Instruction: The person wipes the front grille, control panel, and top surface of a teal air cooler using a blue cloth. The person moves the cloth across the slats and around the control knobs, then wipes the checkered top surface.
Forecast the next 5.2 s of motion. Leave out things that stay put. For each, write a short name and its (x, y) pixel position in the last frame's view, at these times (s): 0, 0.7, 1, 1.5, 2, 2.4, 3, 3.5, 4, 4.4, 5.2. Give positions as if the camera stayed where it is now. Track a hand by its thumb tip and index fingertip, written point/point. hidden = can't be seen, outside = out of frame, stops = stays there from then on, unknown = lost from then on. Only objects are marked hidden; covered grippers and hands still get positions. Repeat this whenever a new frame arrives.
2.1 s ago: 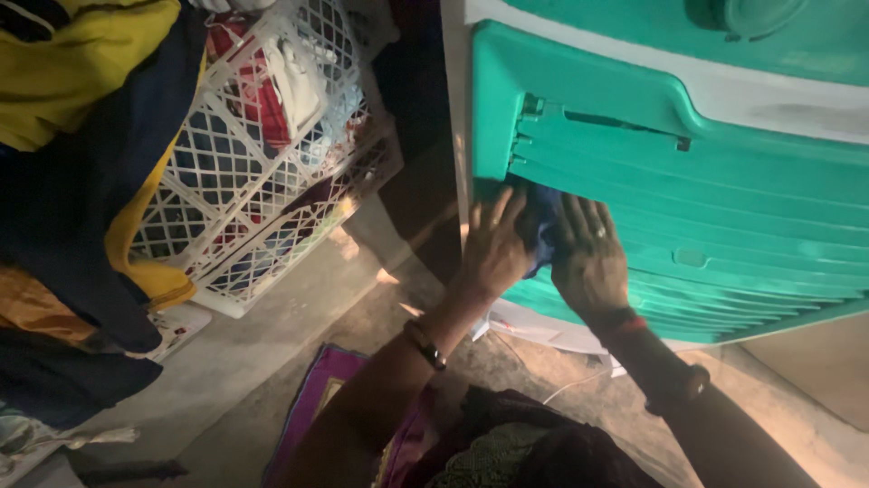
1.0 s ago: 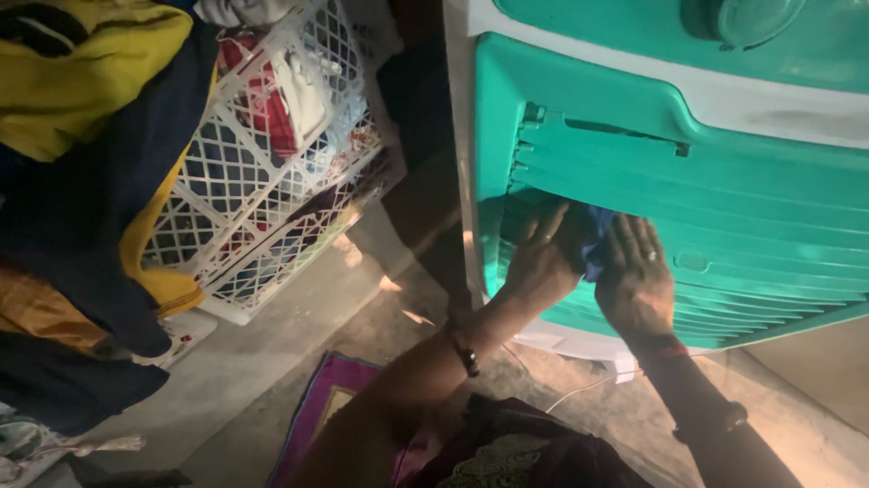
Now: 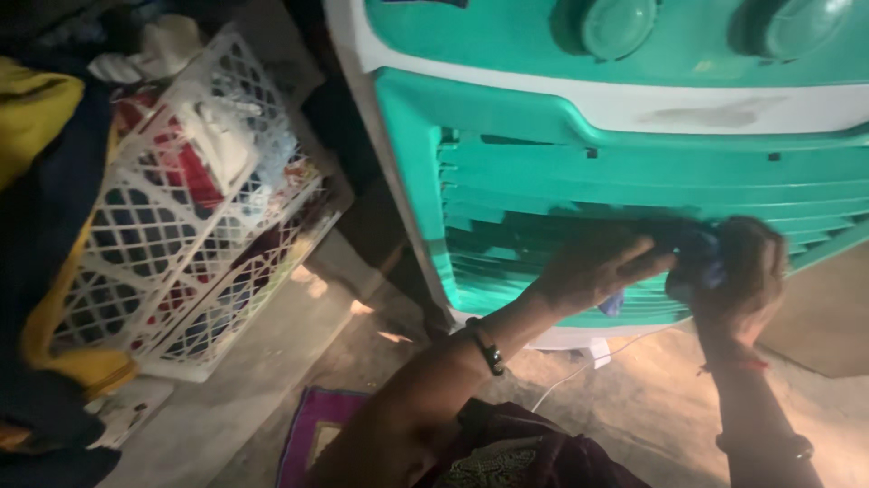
blue cloth: (686, 258) (702, 253) (706, 247) (730, 248) (775, 243) (790, 244) (705, 251) (739, 249) (671, 247) (742, 237) (766, 233)
left hand: (621, 266)/(659, 259) (673, 271)/(679, 232) (673, 265)/(684, 228) (696, 288)/(710, 239) (738, 281)/(754, 241) (743, 280)/(776, 235) (666, 268)/(684, 254) (684, 286)/(707, 267) (624, 282)/(612, 276) (714, 274)/(718, 239) (749, 299)/(772, 264)
right hand: (696, 251)/(712, 235) (680, 285)/(689, 250) (717, 256)/(722, 240) (726, 271)/(733, 234) (776, 252)/(784, 223) (775, 261)/(784, 230) (690, 282)/(705, 254) (772, 261)/(779, 248) (651, 288)/(659, 259) (721, 274)/(759, 229) (722, 276)/(746, 234)

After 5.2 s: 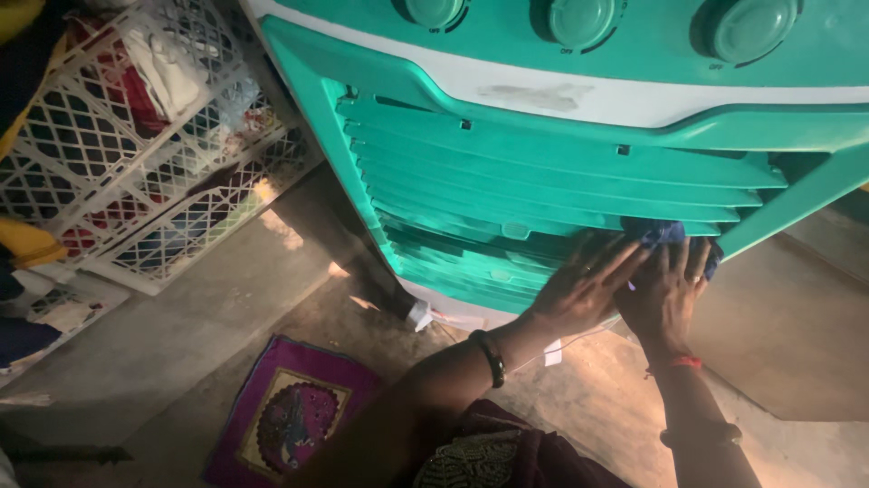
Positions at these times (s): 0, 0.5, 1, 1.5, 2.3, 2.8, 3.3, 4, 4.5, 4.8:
blue cloth: (657, 239) (582, 239) (640, 257) (524, 249) (444, 207) (475, 218) (424, 207) (442, 223) (513, 246) (429, 216)
left hand: (631, 298)/(645, 264) (526, 259)/(543, 236) (605, 265)/(621, 251) (497, 253)/(504, 247) (413, 219)/(418, 181) (443, 224)/(452, 190) (410, 225)/(418, 194) (415, 226)/(420, 217) (471, 256)/(480, 238) (405, 237)/(405, 226)
right hand: (622, 278)/(648, 240) (548, 276)/(541, 263) (675, 269)/(681, 246) (554, 274)/(544, 254) (444, 248)/(468, 197) (479, 245)/(513, 200) (429, 240)/(433, 228) (422, 267)/(437, 226) (499, 278)/(517, 252) (414, 263)/(422, 233)

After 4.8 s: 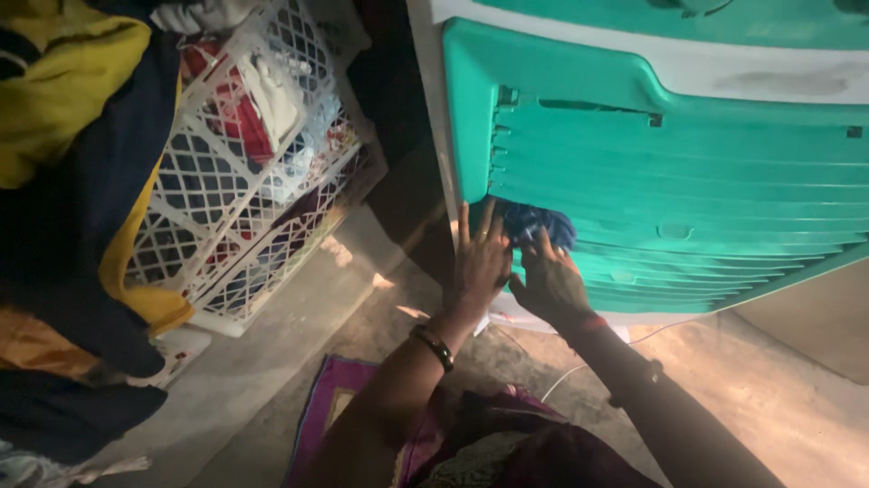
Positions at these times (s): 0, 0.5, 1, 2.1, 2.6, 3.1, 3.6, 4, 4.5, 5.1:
blue cloth: (532, 225) (631, 254) (682, 267) (751, 262) (757, 268) (768, 267) (751, 274) (755, 274) (781, 261) (774, 250)
left hand: (509, 251)/(504, 238) (594, 284)/(601, 267) (661, 289)/(662, 273) (723, 284)/(724, 270) (725, 294)/(726, 278) (739, 288)/(740, 271) (715, 296)/(711, 281) (712, 288)/(709, 287) (716, 276)/(715, 263) (732, 265)/(725, 250)
right hand: (517, 278)/(524, 244) (619, 277)/(638, 233) (685, 276)/(699, 237) (754, 289)/(770, 245) (748, 304)/(774, 258) (756, 298)/(788, 249) (743, 306)/(771, 253) (746, 297)/(763, 256) (764, 291)/(801, 238) (745, 275)/(771, 221)

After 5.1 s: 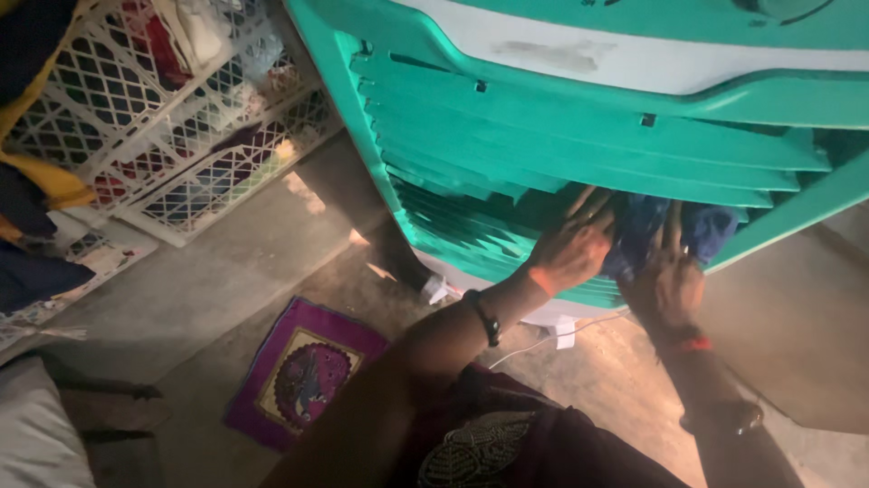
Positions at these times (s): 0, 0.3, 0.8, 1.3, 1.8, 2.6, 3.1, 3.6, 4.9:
blue cloth: (652, 230) (660, 233) (733, 175) (790, 145) (681, 99) outside outside outside outside
left hand: (610, 240)/(611, 227) (615, 251)/(619, 224) (681, 193)/(732, 145) (723, 171)/(798, 165) (593, 141)/(629, 88) (847, 88)/outside (799, 8)/outside (844, 87)/outside (864, 124)/outside
right hand: (625, 253)/(651, 201) (630, 270)/(659, 220) (766, 176)/(779, 148) (824, 149)/(819, 131) (672, 137)/(682, 76) outside outside outside unknown

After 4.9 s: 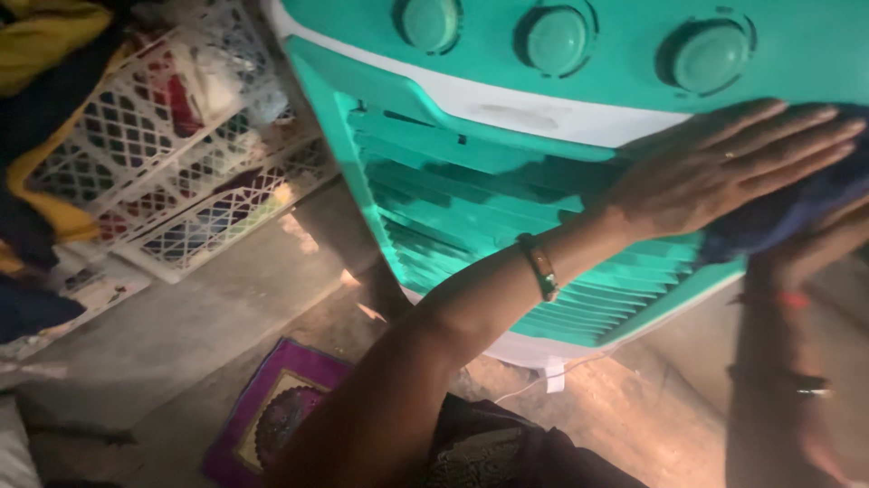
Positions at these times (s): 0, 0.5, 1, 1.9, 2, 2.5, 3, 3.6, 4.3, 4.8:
blue cloth: (794, 197) (825, 190) (768, 264) (794, 269) (796, 269) (809, 272) outside (826, 188) (679, 160) (564, 157)
left hand: (769, 185)/(830, 152) (757, 232)/(788, 210) (757, 257)/(793, 247) (727, 324)/(755, 308) (748, 310)/(785, 288) (756, 287)/(804, 263) (841, 216)/outside (752, 221)/(820, 184) (602, 177)/(626, 146) (517, 179)/(529, 154)

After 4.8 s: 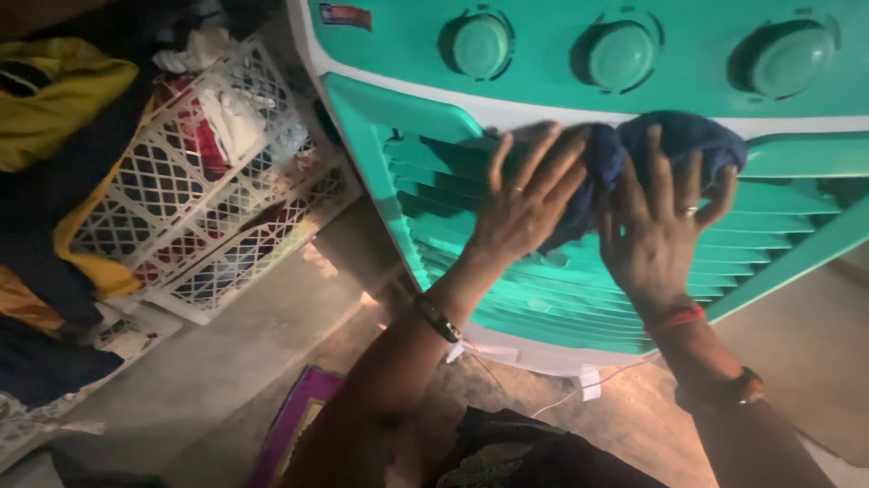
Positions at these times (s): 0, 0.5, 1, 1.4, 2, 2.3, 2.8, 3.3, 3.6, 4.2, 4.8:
blue cloth: (627, 160) (566, 161) (561, 162) (609, 166) (597, 178) (548, 170) (534, 171) (593, 169) (531, 148) (576, 82) (595, 100)
left hand: (574, 186)/(588, 159) (540, 198)/(549, 160) (546, 182)/(549, 149) (576, 209)/(584, 185) (572, 224)/(572, 190) (534, 211)/(529, 175) (522, 210)/(520, 179) (561, 188)/(574, 167) (519, 190)/(517, 156) (542, 114)/(558, 68) (542, 139)/(572, 97)
right hand: (619, 198)/(637, 152) (585, 179)/(593, 151) (564, 196)/(561, 166) (612, 174)/(617, 158) (577, 190)/(590, 173) (551, 196)/(558, 163) (546, 196)/(548, 158) (593, 178)/(616, 133) (542, 176)/(541, 126) (564, 103)/(563, 71) (576, 146)/(574, 108)

